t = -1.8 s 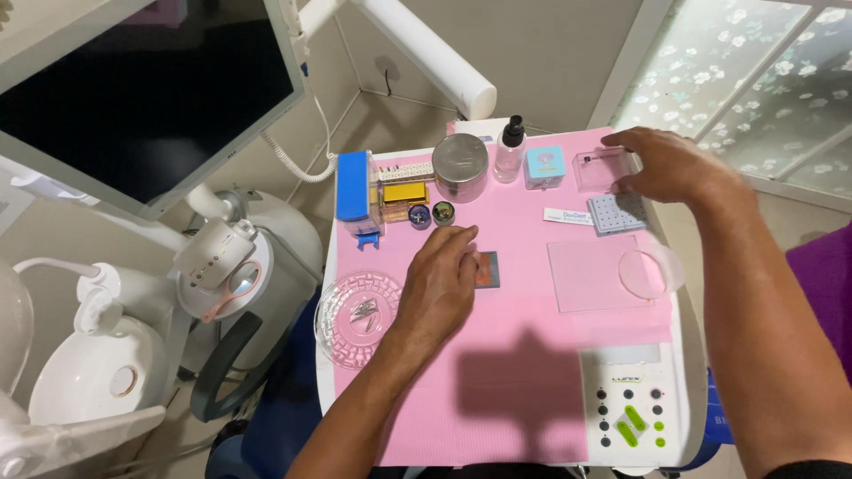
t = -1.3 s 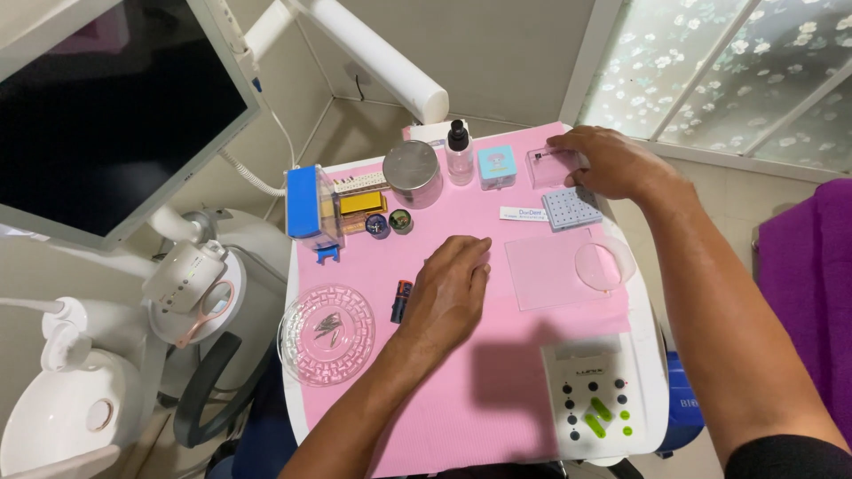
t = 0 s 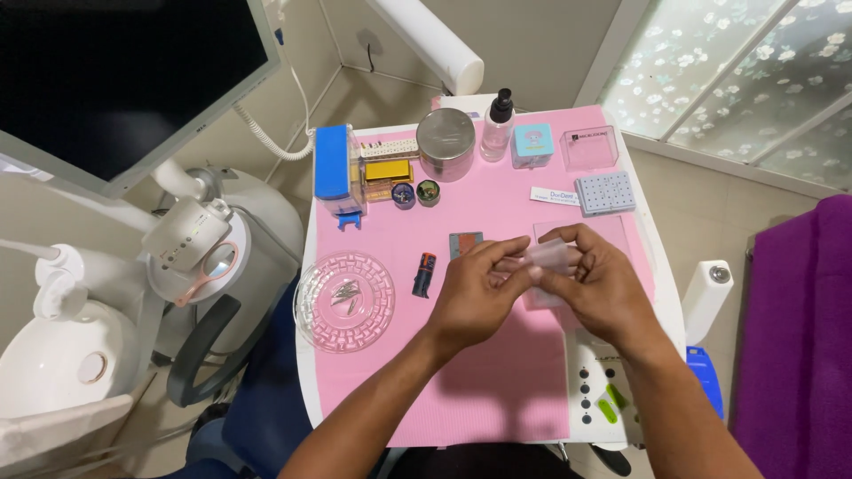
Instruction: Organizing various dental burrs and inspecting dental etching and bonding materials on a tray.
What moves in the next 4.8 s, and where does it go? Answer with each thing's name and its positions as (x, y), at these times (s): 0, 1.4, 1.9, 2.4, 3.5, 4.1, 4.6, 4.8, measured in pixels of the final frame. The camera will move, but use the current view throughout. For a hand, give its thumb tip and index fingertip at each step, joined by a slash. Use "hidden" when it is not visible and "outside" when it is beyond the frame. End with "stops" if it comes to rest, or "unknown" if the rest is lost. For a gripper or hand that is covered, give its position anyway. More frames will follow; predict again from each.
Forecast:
translucent white plastic piece: (547, 258) (532, 273) (492, 336) (335, 418) outside outside outside outside
left hand: (532, 271)/(527, 244) (515, 280)/(517, 257) (451, 369)/(463, 337) (248, 452)/(262, 448) outside outside outside outside
right hand: (537, 270)/(541, 244) (560, 286)/(538, 256) (494, 364)/(490, 334) (289, 466)/(285, 449) outside outside outside outside

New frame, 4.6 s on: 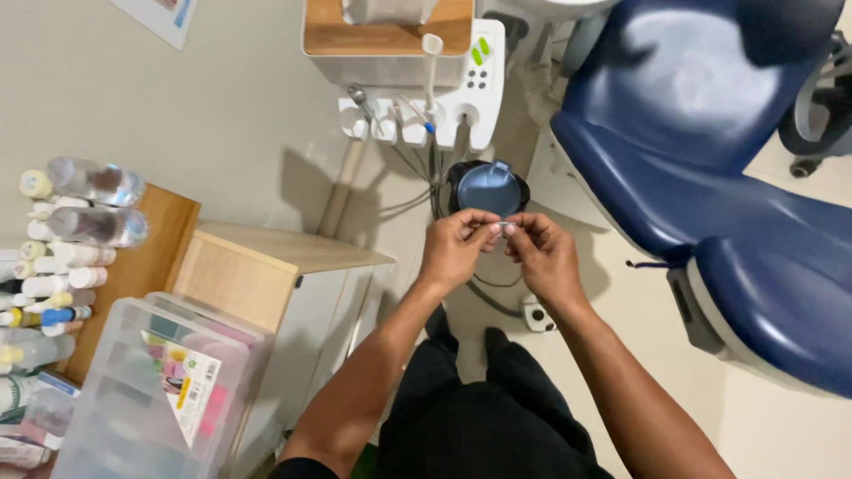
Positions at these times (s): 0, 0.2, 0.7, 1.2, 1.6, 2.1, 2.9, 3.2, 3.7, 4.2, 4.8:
translucent white plastic piece: (502, 226) (494, 231) (498, 246) (538, 259) (535, 247) hidden hidden hidden hidden hidden hidden
left hand: (498, 231)/(499, 227) (489, 230)/(491, 224) (491, 247)/(497, 241) (479, 271)/(480, 263) (471, 288)/(474, 281) (472, 277)/(471, 273) (616, 304)/(609, 253) (744, 262)/(732, 217) (798, 224)/(783, 198) outside outside
right hand: (512, 229)/(509, 229) (501, 229)/(500, 229) (504, 248)/(502, 247) (542, 264)/(545, 259) (546, 264)/(544, 277) (537, 259)/(534, 258) (618, 296)/(603, 267) (724, 262)/(713, 228) (802, 243)/(780, 227) outside outside

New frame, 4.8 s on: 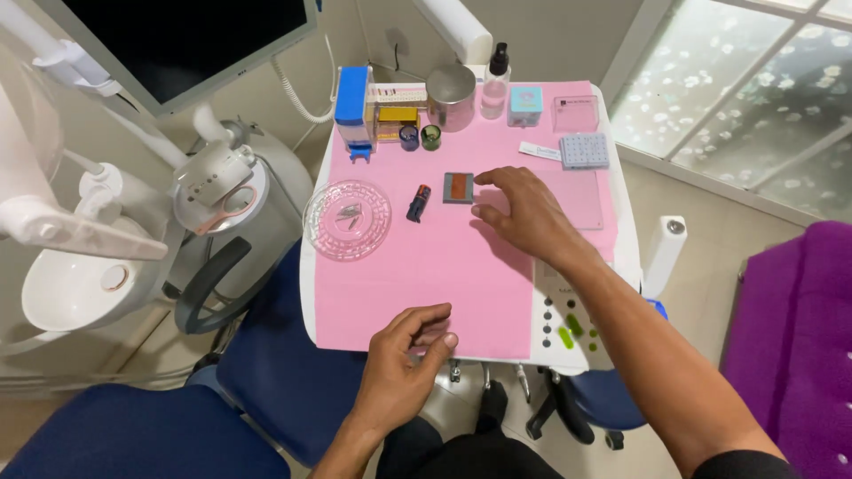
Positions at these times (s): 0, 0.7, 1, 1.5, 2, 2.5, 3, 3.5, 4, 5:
small gray case with orange lid: (458, 188) (486, 177) (541, 114) (634, 69) stops
white and blue articulating paper booklet: (542, 152) (542, 152) (542, 152) (542, 152) (542, 152) (542, 152) (542, 152) (715, 84) (712, 77) (722, 140)
gray perforated bur holder block: (584, 150) (584, 150) (584, 150) (584, 150) (584, 150) (584, 150) (775, 71) (789, 68) (811, 62) (785, 70)
left hand: (452, 338)/(450, 311) (509, 266)/(501, 242) (560, 251)/(551, 223) (627, 218)/(613, 191) (633, 216)/(625, 186) (628, 215)/(621, 184) (658, 206)/(647, 176) (691, 92)/(700, 73) (680, 88)/(688, 76) (663, 150)/(661, 134)
right hand: (476, 213)/(480, 181) (502, 196)/(487, 159) (554, 129)/(554, 108) (641, 63)/(653, 35) (641, 28)/outside (685, 5)/outside (772, 109)/(748, 62) (774, 104)/(769, 55) (787, 86)/(795, 39) (781, 139)/(758, 123)

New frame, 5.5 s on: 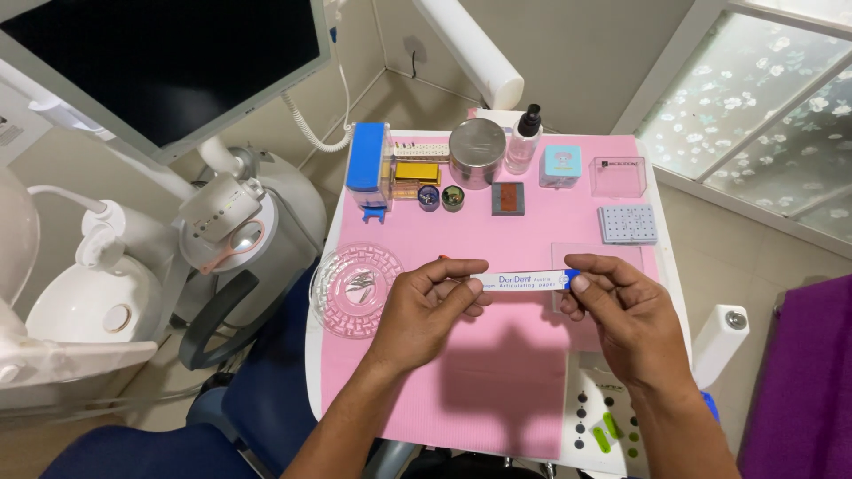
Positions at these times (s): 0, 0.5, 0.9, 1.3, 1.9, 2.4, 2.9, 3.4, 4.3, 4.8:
white and blue articulating paper booklet: (524, 281) (408, 259) (351, 229) (350, 215) (361, 228) (356, 235) stops
round clear glass dish with burs: (359, 290) (359, 290) (359, 290) (368, 283) (415, 274) (420, 280) stops
small black and orange bonding bottle: (443, 271) (443, 271) (443, 271) (443, 271) (443, 271) (443, 271) (473, 289) (526, 288) (553, 286) (556, 291)
left hand: (476, 286)/(485, 269) (385, 278)/(392, 262) (349, 245)/(347, 225) (348, 230)/(344, 211) (361, 240)/(357, 226) (346, 234)/(341, 220) (432, 276)/(430, 258) (514, 307)/(524, 290) (536, 307)/(553, 296) (534, 310)/(555, 300)
right hand: (579, 281)/(568, 262) (437, 232)/(431, 221) (386, 227)/(390, 214) (397, 247)/(389, 235) (439, 234)/(433, 224) (484, 231)/(475, 219) (493, 282)/(480, 269) (534, 310)/(527, 296) (569, 313)/(558, 309) (559, 325)/(560, 316)

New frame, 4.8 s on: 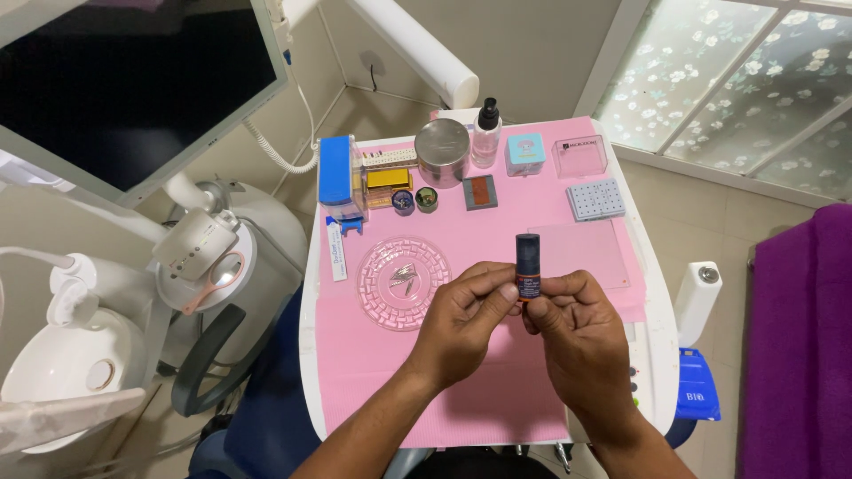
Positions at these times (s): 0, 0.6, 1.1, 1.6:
left hand: (512, 290)/(531, 278) (515, 290)/(534, 278) (511, 276)/(534, 260) (523, 273)/(522, 223)
right hand: (538, 301)/(538, 293) (548, 295)/(541, 288) (555, 285)/(536, 277) (552, 292)/(541, 276)

